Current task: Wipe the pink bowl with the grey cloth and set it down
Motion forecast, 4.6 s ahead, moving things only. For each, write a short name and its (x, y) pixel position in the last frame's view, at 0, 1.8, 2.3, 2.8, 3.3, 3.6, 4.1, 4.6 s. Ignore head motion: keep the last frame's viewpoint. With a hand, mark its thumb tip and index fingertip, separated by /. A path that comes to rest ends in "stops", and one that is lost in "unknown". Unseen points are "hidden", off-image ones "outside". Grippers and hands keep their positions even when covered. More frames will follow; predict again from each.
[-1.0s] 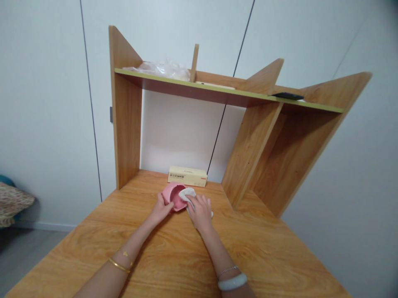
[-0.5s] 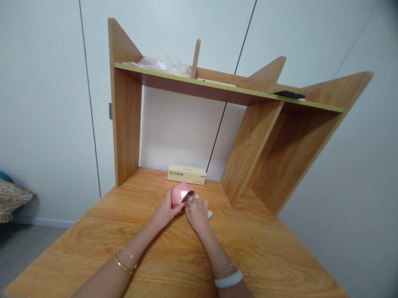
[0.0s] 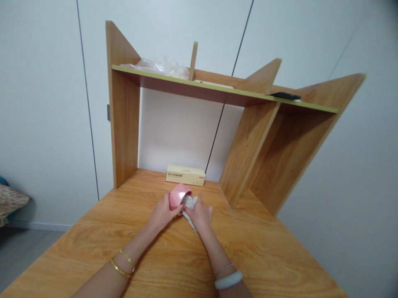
grey cloth: (190, 209) hidden (195, 210) (194, 213) (191, 213) (194, 216) (193, 215) (191, 215)

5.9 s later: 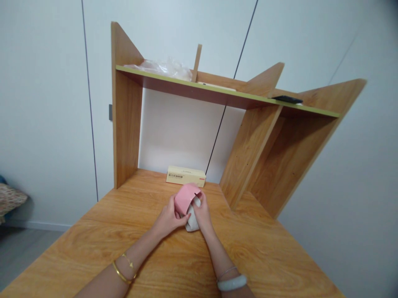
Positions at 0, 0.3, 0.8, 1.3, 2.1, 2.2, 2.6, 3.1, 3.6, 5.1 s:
left hand: (189, 215)/(181, 199) (187, 216)/(181, 197) (186, 216)/(180, 194) (190, 215)/(181, 201) (187, 211)/(178, 192) (188, 211)/(178, 190) (188, 217)/(180, 208) (185, 213)/(181, 205) stops
right hand: (191, 199)/(197, 190) (193, 200)/(203, 189) (195, 201)/(201, 188) (193, 199)/(198, 188) (196, 200)/(202, 188) (197, 198)/(201, 189) (191, 201)/(197, 190) (194, 201)/(204, 189) (188, 208)/(202, 195) (190, 204)/(194, 195)

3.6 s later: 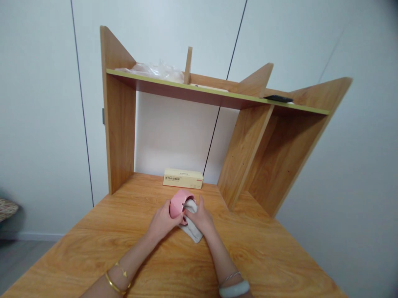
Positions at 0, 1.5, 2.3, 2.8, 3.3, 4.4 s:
pink bowl: (180, 204) (183, 202) (188, 200) (183, 203) (183, 208) (185, 209)
left hand: (183, 214)/(176, 208) (184, 218)/(177, 206) (184, 214)/(178, 195) (182, 218)/(177, 201) stops
right hand: (186, 211)/(200, 197) (188, 206)/(191, 197) (196, 202)/(198, 193) (187, 207)/(191, 196) (197, 203)/(202, 186) (196, 206)/(200, 188)

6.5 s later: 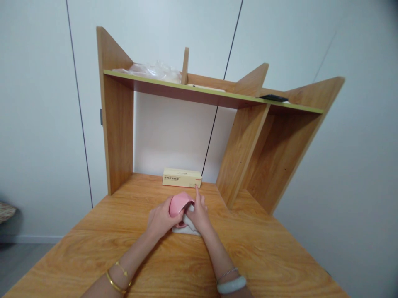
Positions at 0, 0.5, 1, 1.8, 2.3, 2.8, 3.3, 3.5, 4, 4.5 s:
pink bowl: (180, 206) (182, 207) (184, 199) (172, 200) (166, 195) (196, 194) (212, 205) stops
grey cloth: (188, 223) (190, 223) (188, 224) (186, 220) (179, 233) (179, 233) (179, 233) (177, 233) (194, 234) (204, 241)
left hand: (181, 211)/(174, 199) (183, 212)/(175, 196) (185, 216)/(177, 202) (166, 199)/(164, 204) (162, 194)/(164, 200) (174, 202)/(175, 202) (170, 201)/(171, 210) (170, 201)/(170, 211) (172, 203)/(171, 214) (176, 207)/(172, 221)
right hand: (187, 210)/(193, 188) (191, 204)/(190, 203) (192, 199)/(188, 205) (192, 203)/(195, 204) (182, 198)/(187, 194) (209, 195)/(204, 191) (222, 200)/(222, 204) (184, 219)/(187, 219) (226, 225)/(225, 224) (244, 247)/(248, 259)

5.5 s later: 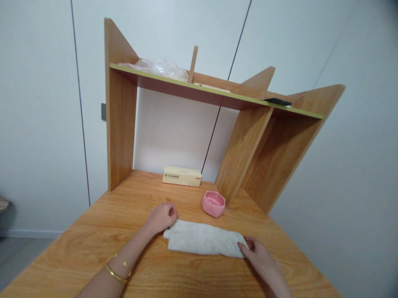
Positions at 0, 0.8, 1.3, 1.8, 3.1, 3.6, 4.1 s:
grey cloth: (205, 239) (189, 210) (173, 201) (173, 204) (157, 203) (216, 228) (226, 228)
left hand: (175, 214)/(175, 216) (160, 208)/(163, 205) (147, 193)/(142, 183) (169, 210)/(175, 209) (144, 192)/(146, 193) (150, 195)/(153, 196) (157, 191)/(163, 187)
right hand: (240, 244)/(241, 242) (218, 213)/(216, 210) (198, 202)/(195, 202) (196, 204)/(197, 200) (169, 208)/(171, 200) (236, 229)/(232, 220) (189, 205)/(188, 200)

